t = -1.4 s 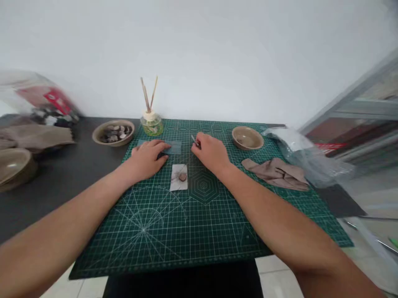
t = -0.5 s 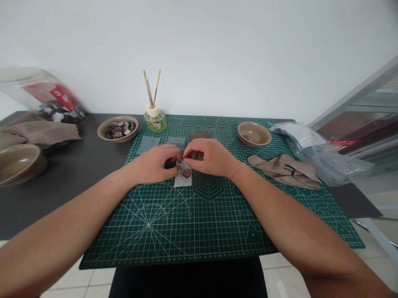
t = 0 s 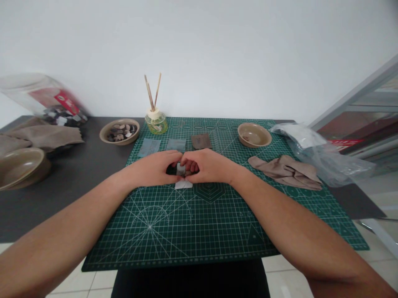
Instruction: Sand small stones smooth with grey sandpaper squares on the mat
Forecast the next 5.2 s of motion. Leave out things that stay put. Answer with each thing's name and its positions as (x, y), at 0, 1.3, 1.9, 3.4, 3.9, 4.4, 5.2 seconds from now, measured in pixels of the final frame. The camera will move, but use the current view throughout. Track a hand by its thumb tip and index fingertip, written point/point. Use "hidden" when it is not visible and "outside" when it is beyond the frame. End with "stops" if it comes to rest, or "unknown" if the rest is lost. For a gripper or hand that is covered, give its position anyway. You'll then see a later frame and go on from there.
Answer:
right hand: (187, 179)/(182, 174) (186, 175)/(188, 178) (185, 174)/(188, 177) (185, 178)/(189, 182) stops

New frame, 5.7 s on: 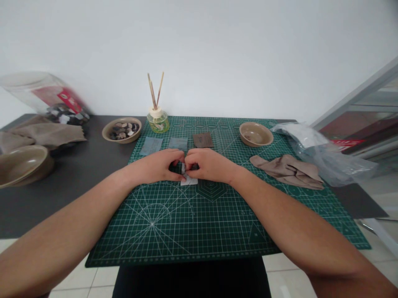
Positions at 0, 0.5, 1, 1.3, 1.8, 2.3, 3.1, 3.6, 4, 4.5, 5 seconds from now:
light grey sandpaper square: (188, 177) (188, 175) (188, 173) (189, 175) (186, 179) (191, 175) (192, 169) (188, 157) (218, 129) (219, 136) (215, 138)
small round brown stone: hidden hidden (191, 169) (191, 168) (190, 171) hidden hidden (186, 153) hidden hidden hidden
left hand: (187, 180)/(176, 169) (186, 181)/(178, 169) (186, 178)/(182, 166) (186, 172)/(194, 170) (187, 175)/(190, 177) (187, 174)/(191, 176) (189, 167)/(190, 168) (186, 156)/(177, 153) (183, 150)/(173, 147) stops
right hand: (188, 174)/(192, 176) (191, 171)/(195, 173) (197, 162)/(194, 159) (197, 166)/(190, 163) (194, 168)/(192, 165) (195, 164)/(195, 160) (192, 158)/(191, 156) (191, 151)/(191, 151) (227, 122)/(224, 124) (224, 134)/(225, 134) (223, 141)/(219, 140)

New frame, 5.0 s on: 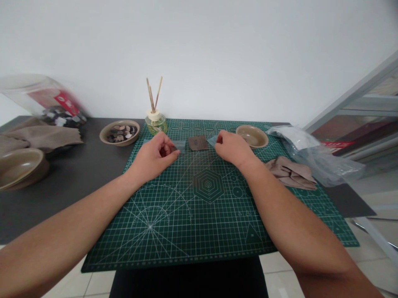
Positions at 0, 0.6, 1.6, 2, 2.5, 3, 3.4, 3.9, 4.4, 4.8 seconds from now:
brown and grey sanding pad: (198, 144) (196, 145) (199, 143) (197, 131) (185, 144) (186, 146) (182, 151) (184, 149) (181, 151) (184, 149)
right hand: (220, 144)/(216, 143) (191, 153)/(190, 135) (195, 145)/(196, 147) (203, 133)/(199, 133) (187, 150)/(181, 146) (190, 150)/(172, 141) (184, 153)/(167, 145) (186, 150)/(171, 140) (184, 152)/(168, 142) (187, 150)/(172, 139)

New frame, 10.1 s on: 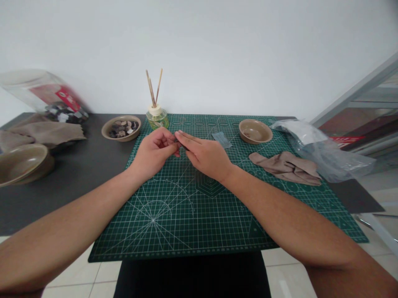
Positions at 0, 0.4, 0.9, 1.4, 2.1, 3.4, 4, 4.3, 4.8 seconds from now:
brown and grey sanding pad: (184, 144) (184, 144) (186, 144) (185, 144) (185, 145) (194, 141) stops
left hand: (182, 146)/(173, 145) (181, 147)/(173, 145) (181, 144)/(172, 142) (181, 144)/(173, 144) (181, 145)/(174, 145) (183, 144)/(176, 136) (186, 150)/(178, 141) stops
right hand: (188, 148)/(172, 134) (189, 147)/(172, 133) (190, 147)/(174, 132) (189, 147)/(173, 133) (189, 147)/(174, 133) (191, 143)/(179, 135) (184, 146)/(180, 145) stops

